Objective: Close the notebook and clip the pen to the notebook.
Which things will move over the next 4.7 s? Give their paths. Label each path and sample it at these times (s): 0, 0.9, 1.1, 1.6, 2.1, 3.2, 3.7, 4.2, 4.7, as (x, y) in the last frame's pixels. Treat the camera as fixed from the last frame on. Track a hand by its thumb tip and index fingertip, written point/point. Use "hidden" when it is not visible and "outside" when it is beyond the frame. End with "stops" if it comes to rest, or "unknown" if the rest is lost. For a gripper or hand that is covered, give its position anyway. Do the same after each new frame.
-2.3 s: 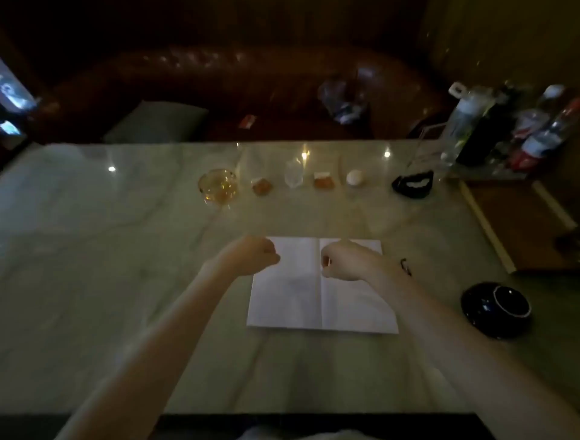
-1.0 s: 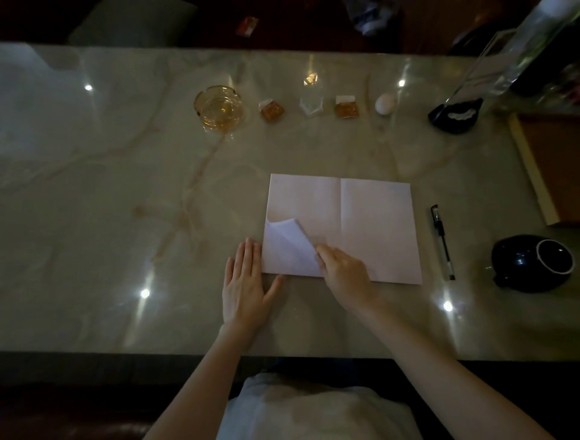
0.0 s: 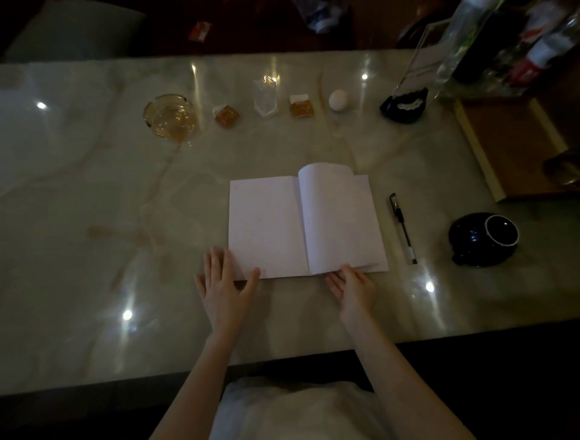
red and white notebook: (304, 225) (329, 219) (340, 208) (344, 221) stops
black pen: (402, 227) (402, 227) (402, 227) (402, 227) (402, 227) (406, 213) (395, 183) (354, 148) (339, 131)
left hand: (257, 270)/(221, 248) (319, 246)/(303, 215) (353, 254)/(349, 233) (362, 268)/(355, 253) (363, 261)/(356, 250) (324, 231)/(312, 226) (312, 183)/(309, 170) (327, 195)/(316, 171) (325, 195)/(319, 173)
right hand: (340, 266)/(337, 266) (367, 255)/(362, 263) (389, 248)/(375, 253) (389, 245)/(386, 250) (377, 254)/(381, 249) (395, 218)/(409, 209) (389, 179)/(394, 166) (356, 148)/(357, 142) (340, 133)/(345, 124)

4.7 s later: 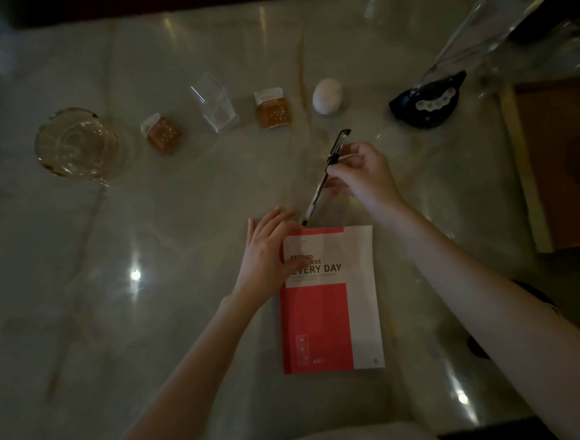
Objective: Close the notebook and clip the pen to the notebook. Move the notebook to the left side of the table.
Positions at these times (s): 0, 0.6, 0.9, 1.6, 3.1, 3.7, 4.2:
red and white notebook: (332, 297) (331, 302) (329, 303) (334, 309) stops
black pen: (324, 178) (296, 206) (303, 211) (291, 222) (292, 230) stops
left hand: (307, 258)/(299, 226) (303, 259)/(294, 231) (303, 262)/(279, 225) (284, 261)/(266, 235) (284, 265)/(269, 234) (293, 335)/(264, 294) (305, 343)/(280, 308)
right hand: (327, 170)/(334, 158) (295, 204)/(294, 191) (300, 205)/(300, 194) (285, 217)/(277, 182) (291, 226)/(286, 208) (374, 313)/(384, 276) (367, 352)/(381, 293)

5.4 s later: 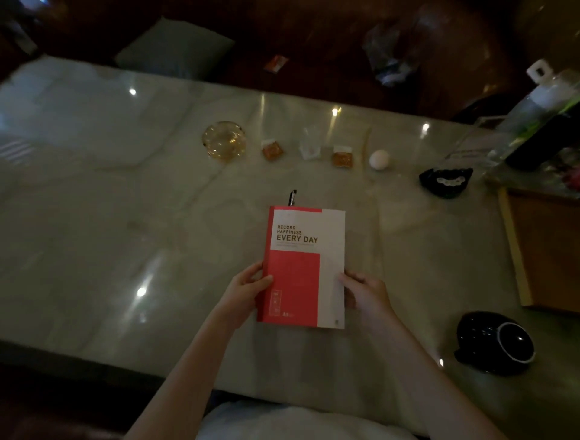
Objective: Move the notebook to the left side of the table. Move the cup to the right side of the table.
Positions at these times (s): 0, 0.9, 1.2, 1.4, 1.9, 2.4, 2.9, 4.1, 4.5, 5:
red and white notebook: (304, 266) (125, 218) (82, 207) (45, 199) outside outside outside outside outside hidden
black pen: (292, 199) (131, 157) (83, 145) (46, 138) outside outside outside outside outside hidden
left hand: (274, 278)/(276, 263) (81, 221)/(95, 212) (37, 214)/(51, 203) outside/(12, 198) outside outside outside (5, 126)/(21, 115) (137, 157)/(137, 124) (224, 206)/(231, 172)
right hand: (336, 277)/(336, 276) (146, 227)/(154, 229) (107, 215)/(103, 214) (69, 204)/(67, 201) outside outside outside (40, 145)/(66, 143) (190, 174)/(210, 157) (296, 225)/(311, 188)

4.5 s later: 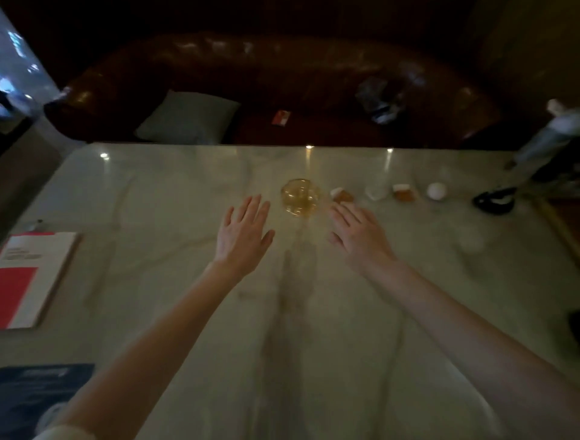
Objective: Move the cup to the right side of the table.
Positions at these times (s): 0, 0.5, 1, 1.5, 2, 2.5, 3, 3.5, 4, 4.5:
black cup with white interior: (575, 327) (575, 327) (575, 327) (575, 327) outside outside outside outside outside outside
left hand: (272, 228)/(266, 198) (363, 260)/(362, 227) (445, 273)/(440, 246) (567, 300)/(552, 280) (554, 346)/(531, 328) (553, 345)/(533, 325) outside/(554, 308) outside/(572, 314) outside/(576, 310) outside/(579, 308)
right hand: (331, 236)/(333, 217) (439, 265)/(443, 229) (525, 283)/(531, 263) outside outside outside outside outside outside outside

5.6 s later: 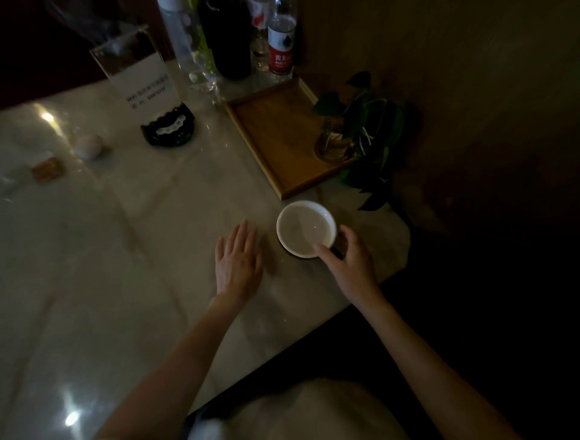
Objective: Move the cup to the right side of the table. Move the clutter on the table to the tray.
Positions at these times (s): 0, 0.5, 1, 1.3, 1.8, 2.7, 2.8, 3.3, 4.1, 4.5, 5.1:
black cup with white interior: (306, 230) (306, 225) (298, 214) (299, 211) (302, 211) (308, 206) stops
white egg: (88, 147) (88, 147) (88, 147) (88, 147) (88, 147) (88, 147) (88, 147) (88, 147) (88, 147) (92, 143) (121, 125)
acrylic sign with black base: (150, 94) (150, 94) (150, 94) (150, 94) (150, 94) (150, 94) (150, 94) (150, 94) (154, 94) (160, 95) (189, 74)
left hand: (261, 249)/(253, 229) (260, 251)/(254, 231) (260, 251)/(252, 231) (260, 252)/(253, 233) (260, 252)/(254, 235) (235, 247)/(240, 242) (220, 253)/(226, 248) (131, 221)/(136, 201) (99, 145)/(70, 124) (99, 147)/(87, 132) (130, 130)/(112, 116)
right hand: (318, 244)/(339, 224) (324, 233)/(336, 223) (323, 207)/(328, 207) (318, 195)/(325, 197) (320, 191)/(326, 189) (326, 237)/(325, 235) (299, 255)/(291, 255) (190, 209)/(197, 211) (142, 137)/(185, 101) (136, 137)/(188, 101) (159, 119)/(203, 87)

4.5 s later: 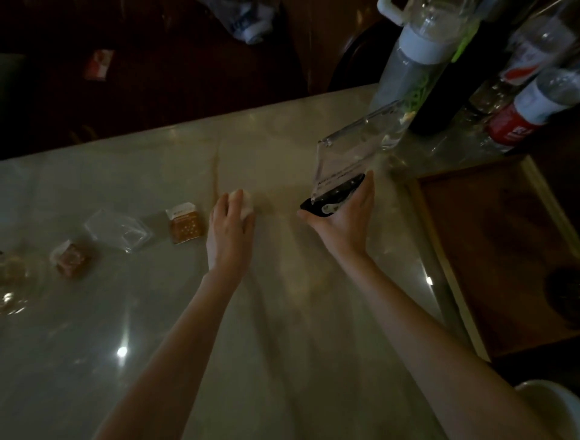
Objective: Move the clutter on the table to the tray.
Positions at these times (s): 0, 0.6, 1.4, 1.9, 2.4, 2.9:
white egg: (240, 204) (290, 206) (446, 187) stops
acrylic sign with black base: (344, 168) (414, 165) (572, 153) (548, 155) (548, 155) (554, 157)
left hand: (249, 215)/(238, 191) (302, 218)/(281, 190) (434, 211)/(440, 176) (444, 210)/(440, 179) (443, 206)/(442, 179) (448, 201)/(425, 177)
right hand: (295, 211)/(369, 172) (346, 213)/(410, 169) (483, 188)/(562, 160) (470, 186)/(543, 160) (482, 182)/(545, 162) (501, 204)/(523, 186)

